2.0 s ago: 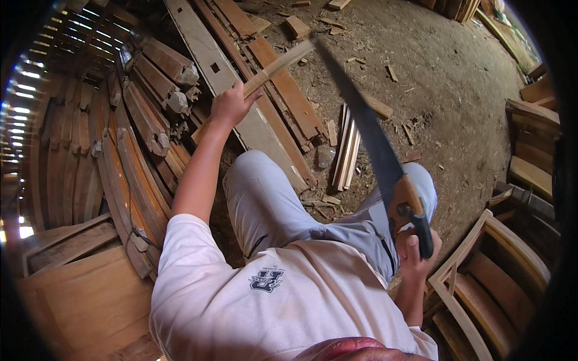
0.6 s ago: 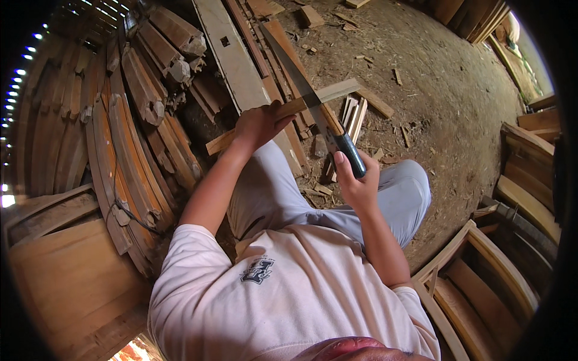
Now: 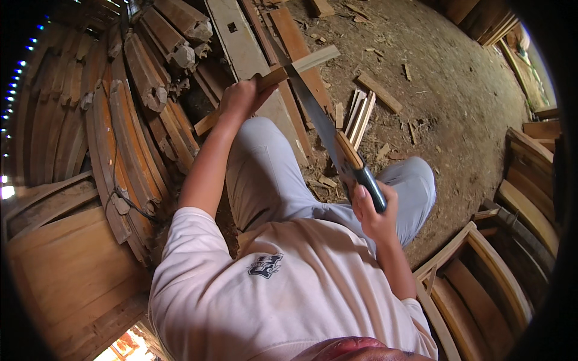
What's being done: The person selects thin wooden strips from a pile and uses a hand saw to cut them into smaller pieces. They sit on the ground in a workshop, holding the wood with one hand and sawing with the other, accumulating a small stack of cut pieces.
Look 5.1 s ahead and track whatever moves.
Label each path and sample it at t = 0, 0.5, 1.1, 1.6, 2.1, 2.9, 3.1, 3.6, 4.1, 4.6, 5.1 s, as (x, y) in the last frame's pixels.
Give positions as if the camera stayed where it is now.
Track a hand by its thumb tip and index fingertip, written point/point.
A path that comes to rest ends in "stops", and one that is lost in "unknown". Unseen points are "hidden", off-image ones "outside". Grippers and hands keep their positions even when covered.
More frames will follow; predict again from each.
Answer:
hand saw: (332, 140) (355, 151) (345, 97) (398, 148) (437, 147) (405, 123) (393, 119) (383, 121) (373, 115) (311, 93) (306, 109)
pale wooden strip: (269, 81) (258, 62) (302, 101) (278, 68) (293, 80) (272, 102) (273, 100) (274, 107) (265, 98) (269, 93) (270, 95)
left hand: (273, 83)/(255, 82) (264, 70)/(247, 70) (315, 111)/(295, 101) (288, 74)/(269, 68) (300, 88)/(287, 73) (276, 105)/(274, 94) (275, 108)/(275, 90) (280, 111)/(282, 92) (271, 102)/(271, 82) stops
right hand: (355, 187)/(357, 204) (394, 214)/(389, 227) (365, 140)/(363, 158) (434, 228)/(418, 237) (453, 214)/(438, 224) (432, 175)/(420, 190) (422, 171)/(411, 187) (411, 173)/(403, 188) (397, 160)/(391, 177) (324, 121)/(325, 135) (318, 139)/(321, 153)

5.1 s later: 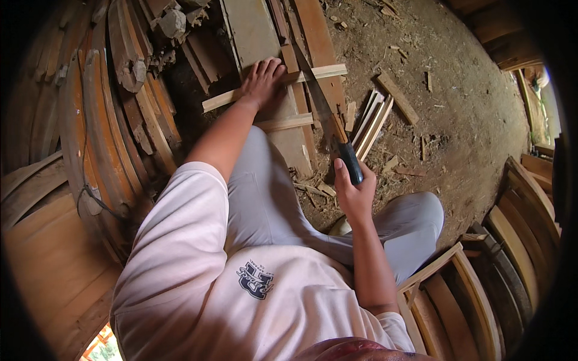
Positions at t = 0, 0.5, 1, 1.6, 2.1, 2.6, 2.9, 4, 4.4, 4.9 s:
hand saw: (327, 117) (328, 114) (330, 112) (327, 115) (328, 117) (327, 118) (328, 119) (332, 128) (326, 122) (331, 137)
left hand: (278, 87)/(282, 67) (288, 84)/(290, 73) (283, 78)/(283, 70) (294, 76)/(295, 73) (287, 81)/(286, 78) (293, 78)/(293, 73) (288, 79)/(289, 75) (280, 81)/(283, 76) (284, 79)/(283, 77) (280, 77)/(279, 78)
right hand: (337, 160)/(337, 175) (339, 161)/(340, 173) (343, 158)/(341, 166) (337, 169)/(339, 174) (341, 169)/(341, 175) (341, 167)/(341, 174) (341, 170)/(340, 175) (344, 174)/(346, 181) (335, 174)/(337, 180) (338, 184)/(339, 189)

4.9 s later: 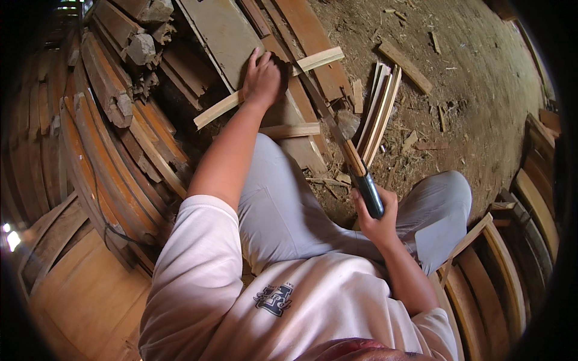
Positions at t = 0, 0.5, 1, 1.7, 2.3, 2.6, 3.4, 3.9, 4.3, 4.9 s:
hand saw: (338, 134) (328, 115) (337, 131) (324, 106) (342, 142) (318, 93) (325, 107) (327, 108) (330, 114) (335, 125)
left hand: (271, 70)/(271, 71) (277, 69)/(274, 68) (272, 69)/(271, 70) (274, 72)/(274, 69) (271, 70)/(270, 69) (282, 71)/(281, 68) (268, 69)/(270, 65) stops
right hand: (352, 187)/(354, 190) (343, 169)/(346, 173) (348, 201)/(360, 203) (345, 169)/(348, 168) (361, 202)/(362, 201) (340, 157)/(341, 158) (344, 167)/(348, 168) (347, 166)/(347, 167) (348, 173)/(349, 172) (356, 185)/(357, 187)

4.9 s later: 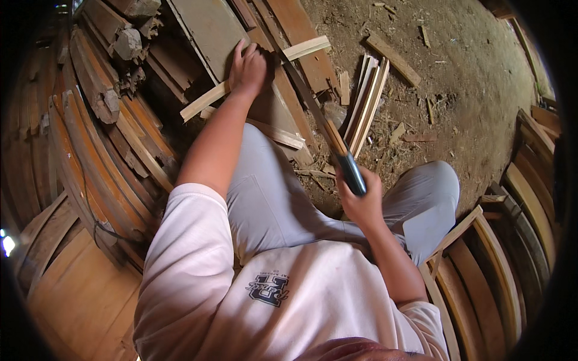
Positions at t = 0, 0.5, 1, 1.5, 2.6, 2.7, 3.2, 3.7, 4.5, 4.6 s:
hand saw: (321, 117) (335, 136) (339, 148) (339, 141) (313, 92) (322, 115) (329, 133) (332, 134) (427, 68) (429, 64)
pale wooden strip: (254, 71) (255, 72) (257, 71) (256, 70) (258, 71) (256, 70) (253, 73) (235, 84) stops
left hand: (259, 64)/(258, 63) (263, 60)/(262, 61) (263, 58)/(262, 60) (263, 56)/(262, 59) (262, 56)/(260, 56) (261, 59)/(260, 59) (264, 59)/(263, 59) (266, 58)/(265, 58) (276, 51)/(266, 55) (276, 50)/(267, 54)
right hand: (342, 178)/(343, 180) (355, 194)/(358, 199) (362, 214)/(363, 211) (362, 201)/(362, 200) (334, 159)/(335, 158) (345, 176)/(346, 173) (353, 195)/(352, 193) (353, 195)/(354, 192) (442, 115)/(440, 120) (435, 103)/(432, 109)

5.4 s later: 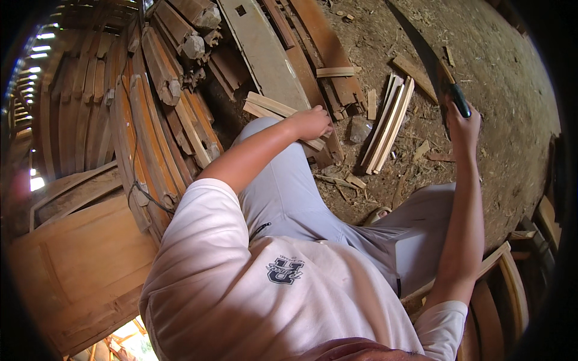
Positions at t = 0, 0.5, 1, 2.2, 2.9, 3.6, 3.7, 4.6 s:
hand saw: (433, 63) (438, 77) (438, 74) (469, 91) (468, 83) (390, 72) (386, 71) (393, 86)
pale wooden strip: (287, 112) (289, 114) (289, 111) (416, 181) stops
short pale wooden strip: (278, 121) (283, 122) (279, 119) (405, 120) (395, 137) (366, 111) (366, 107) (354, 85)
long thin wooden strip: (391, 125) (391, 125) (391, 125) (391, 125) (385, 122) (360, 66) (358, 64) (344, 74)
left hand: (330, 130)/(323, 127) (311, 145)/(323, 127) (323, 141)/(325, 120) (396, 133)/(383, 115) (391, 111)/(389, 112) (356, 59)/(367, 64) (349, 53)/(359, 51) (314, 51)/(331, 56)
right hand: (448, 98)/(449, 108) (447, 102)/(449, 110) (449, 103)/(451, 113) (468, 109)/(465, 120) (469, 109)/(465, 120) (391, 109)/(405, 115) (389, 109)/(403, 117) (392, 120)/(404, 116)

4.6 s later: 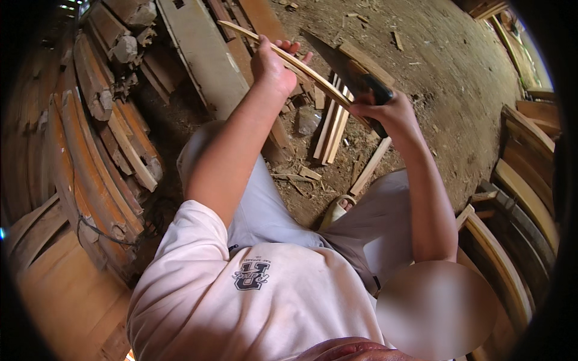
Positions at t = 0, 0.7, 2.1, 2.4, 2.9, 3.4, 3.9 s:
hand saw: (352, 74) (363, 77) (362, 79) (363, 79) (365, 77) (360, 75) (371, 82)
short pale wooden strip: (312, 75) (290, 61) (303, 60) (304, 60) (306, 60) (303, 65) (315, 77)
long thin wooden strip: (296, 63) (281, 54) (304, 58) (305, 58) (306, 57) (293, 59) (315, 68)
left hand: (261, 41)/(281, 45) (231, 18)/(247, 26) (252, 12)/(269, 28) (255, 12)/(270, 27) (260, 14)/(273, 28) (238, 18)/(255, 35) (262, 30)/(276, 49)
right hand: (353, 109)/(364, 104) (382, 115)/(392, 108) (385, 118)/(395, 110) (384, 118)/(395, 109) (385, 117)/(396, 109) (379, 115)/(387, 106) (357, 120)/(373, 104)

